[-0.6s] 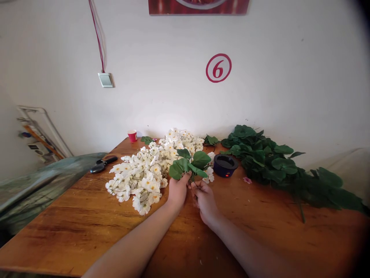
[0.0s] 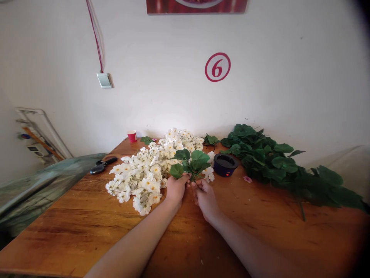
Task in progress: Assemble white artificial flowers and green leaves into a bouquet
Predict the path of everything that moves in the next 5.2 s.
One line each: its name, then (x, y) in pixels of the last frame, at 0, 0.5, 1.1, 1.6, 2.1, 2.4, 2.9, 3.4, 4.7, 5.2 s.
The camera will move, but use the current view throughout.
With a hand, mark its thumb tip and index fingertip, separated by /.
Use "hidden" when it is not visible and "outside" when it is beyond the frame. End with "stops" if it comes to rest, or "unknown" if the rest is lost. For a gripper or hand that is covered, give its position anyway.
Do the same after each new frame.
green leafy stem: (191, 164) (192, 166) (187, 166) (185, 167) (185, 167) (186, 167) (188, 171) (192, 172) (196, 180) (196, 179)
left hand: (192, 174)/(189, 177) (187, 175)/(185, 180) (181, 174)/(176, 166) (185, 167)/(187, 167) (185, 168)/(186, 171) (184, 171)/(182, 177) (192, 177)/(191, 182) (193, 175)/(192, 180) (195, 172)/(189, 170) (190, 175)/(191, 168)
right hand: (192, 181)/(194, 187) (193, 180)/(197, 186) (191, 182)/(195, 186) (191, 185)/(194, 187) (191, 192)/(195, 188) (189, 192)/(194, 189) (192, 185)/(196, 186) (194, 180)/(196, 181) unknown

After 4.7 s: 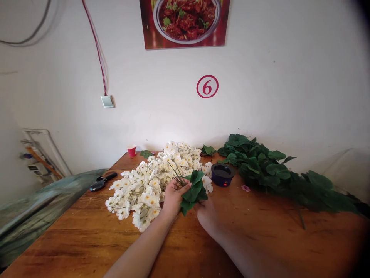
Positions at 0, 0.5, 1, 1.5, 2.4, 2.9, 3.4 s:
green leafy stem: (193, 191) (194, 191) (192, 192) (184, 189) (191, 192) (185, 189) (180, 197)
left hand: (192, 184)/(187, 182) (187, 187)/(188, 180) (189, 186)/(188, 185) (181, 181)/(181, 185) (185, 184)/(184, 193) (184, 182)/(179, 189) (184, 183)/(180, 186)

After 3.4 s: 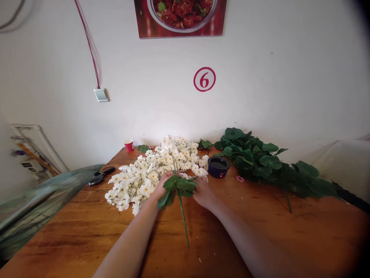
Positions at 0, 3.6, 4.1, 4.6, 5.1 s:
green leafy stem: (177, 188) (192, 201) stops
small white flower bunch: hidden (196, 176) (204, 178) (204, 175) (204, 172)
right hand: (191, 190)/(186, 188) (209, 168)/(212, 166) (211, 164)/(210, 167) unknown

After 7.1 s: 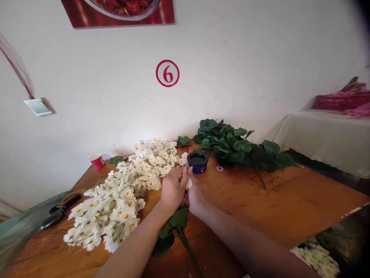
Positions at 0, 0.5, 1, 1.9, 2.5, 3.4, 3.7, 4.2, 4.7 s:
green leafy stem: (173, 227) (173, 227) (173, 227) (173, 227) (173, 227) (175, 241) (163, 213) (160, 226) (159, 227)
small white flower bunch: (187, 181) (185, 178) (181, 177) hidden hidden hidden (182, 181) (181, 183) (181, 168)
left hand: (186, 170)/(189, 172) (189, 171)/(190, 173) (187, 171)/(193, 170) (185, 171)/(196, 174) (187, 169)/(197, 168) (174, 207)/(168, 221) (160, 188)/(160, 197) (170, 196)/(168, 197) (173, 200)/(171, 202)

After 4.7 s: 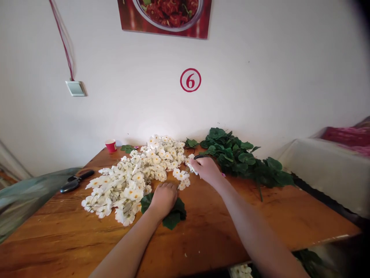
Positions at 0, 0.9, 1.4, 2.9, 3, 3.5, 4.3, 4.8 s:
small white flower bunch: (192, 164) (202, 156) (205, 154) (186, 179) stops
right hand: (191, 159)/(201, 171) (200, 151)/(205, 159) (203, 146)/(208, 155) (187, 172)/(189, 180) stops

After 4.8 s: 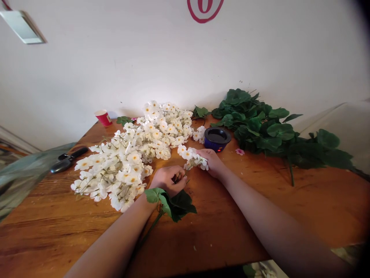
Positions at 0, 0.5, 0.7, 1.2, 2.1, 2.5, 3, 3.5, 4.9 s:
green leafy stem: (169, 203) (171, 204) (171, 204) (172, 203) (172, 205) (171, 201) (169, 203) (170, 200) (178, 207)
right hand: (195, 151)/(199, 159) (196, 151)/(200, 158) (195, 152)/(200, 159) (196, 151)/(200, 158) (195, 153)/(201, 161) (195, 150)/(197, 154) (189, 167)/(189, 166) (188, 162)/(190, 162) (188, 166)/(188, 165)

